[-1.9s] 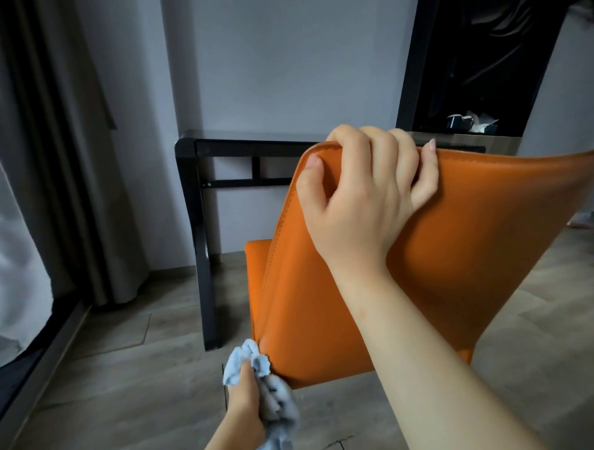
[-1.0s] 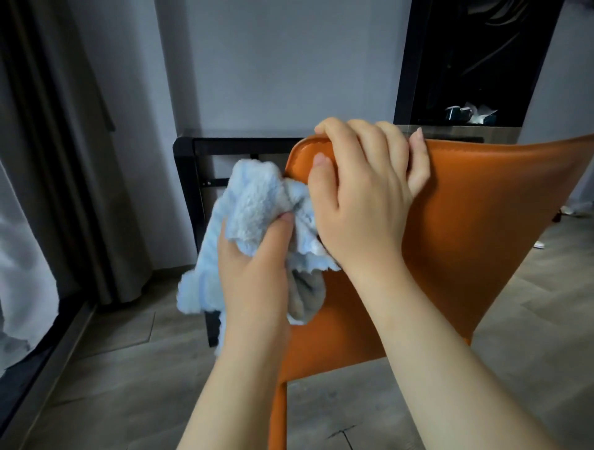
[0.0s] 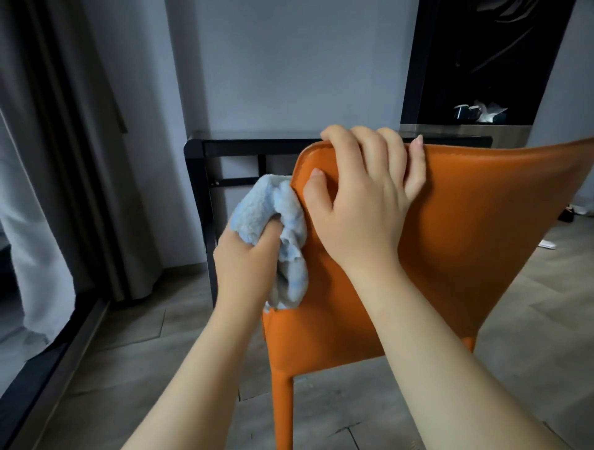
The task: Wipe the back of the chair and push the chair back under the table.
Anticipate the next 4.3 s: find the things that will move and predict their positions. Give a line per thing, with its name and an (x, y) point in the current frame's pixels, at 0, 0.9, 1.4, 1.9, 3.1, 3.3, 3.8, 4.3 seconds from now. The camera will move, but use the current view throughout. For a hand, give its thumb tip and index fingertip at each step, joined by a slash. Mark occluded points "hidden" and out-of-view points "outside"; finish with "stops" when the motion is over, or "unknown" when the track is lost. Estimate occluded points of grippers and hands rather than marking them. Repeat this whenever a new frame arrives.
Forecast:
orange chair: (413, 264) (413, 264) (413, 264) (413, 264) (404, 222) (396, 220) (360, 164) (343, 144)
light blue striped cloth: (271, 234) (263, 233) outside outside (533, 239) (527, 230) (442, 149) (405, 113)
left hand: (278, 217)/(282, 221) (257, 224)/(262, 225) outside outside (376, 190)/(342, 229) (364, 187)/(331, 221) (330, 101)/(305, 129) (310, 82)/(292, 108)
right hand: (324, 165)/(327, 135) (321, 176)/(323, 156) (284, 75)/(273, 46) (372, 14)/outside (506, 173)/(499, 202) (493, 171)/(491, 194) (413, 102)/(418, 128) (384, 85)/(391, 89)

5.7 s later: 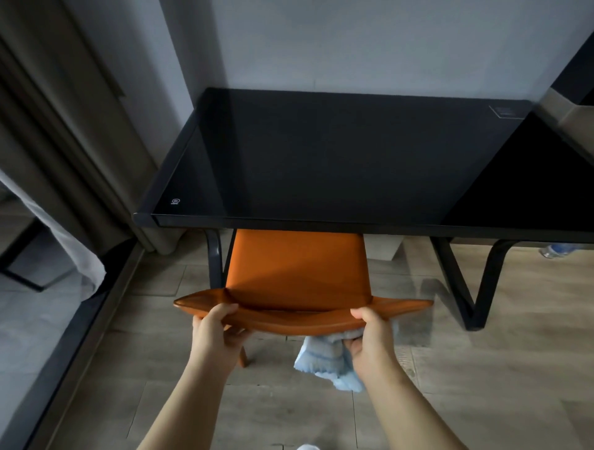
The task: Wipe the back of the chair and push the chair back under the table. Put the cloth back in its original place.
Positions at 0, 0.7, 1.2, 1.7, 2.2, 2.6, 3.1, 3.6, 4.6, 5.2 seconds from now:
orange chair: (299, 297) (296, 257) (296, 254) (296, 275) (296, 275) (296, 275) (296, 275) (296, 275) hidden hidden
light blue striped cloth: (332, 357) (324, 278) (318, 279) (258, 280) (152, 196) (164, 197) (243, 182) (310, 186) outside outside
left hand: (237, 307)/(227, 300) (249, 236)/(241, 236) (246, 229)/(242, 233) (240, 232)/(257, 250) (138, 173)/(109, 170) (189, 189)/(163, 171) (278, 184)/(253, 161) (339, 191)/(325, 165) outside outside
right hand: (346, 312)/(357, 300) (337, 238)/(349, 236) (339, 226)/(344, 242) (272, 230)/(274, 234) (230, 192)/(226, 188) (263, 182)/(260, 176) (345, 170)/(342, 164) (430, 193)/(429, 185) outside outside

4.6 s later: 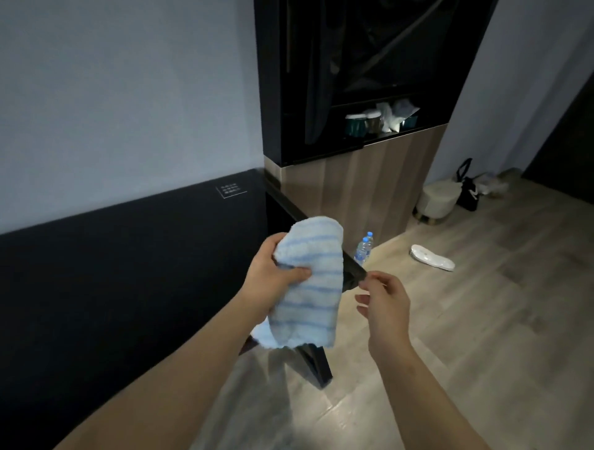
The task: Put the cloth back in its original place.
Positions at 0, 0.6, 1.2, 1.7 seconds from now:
light blue striped cloth: (304, 283) (401, 199) (449, 170) (392, 158)
left hand: (310, 266)/(293, 233) (386, 157)/(385, 167) (433, 148)/(421, 151) (379, 134)/(377, 147)
right hand: (368, 279)/(366, 273) (418, 172)/(417, 174) (464, 146)/(451, 143) (401, 139)/(395, 139)

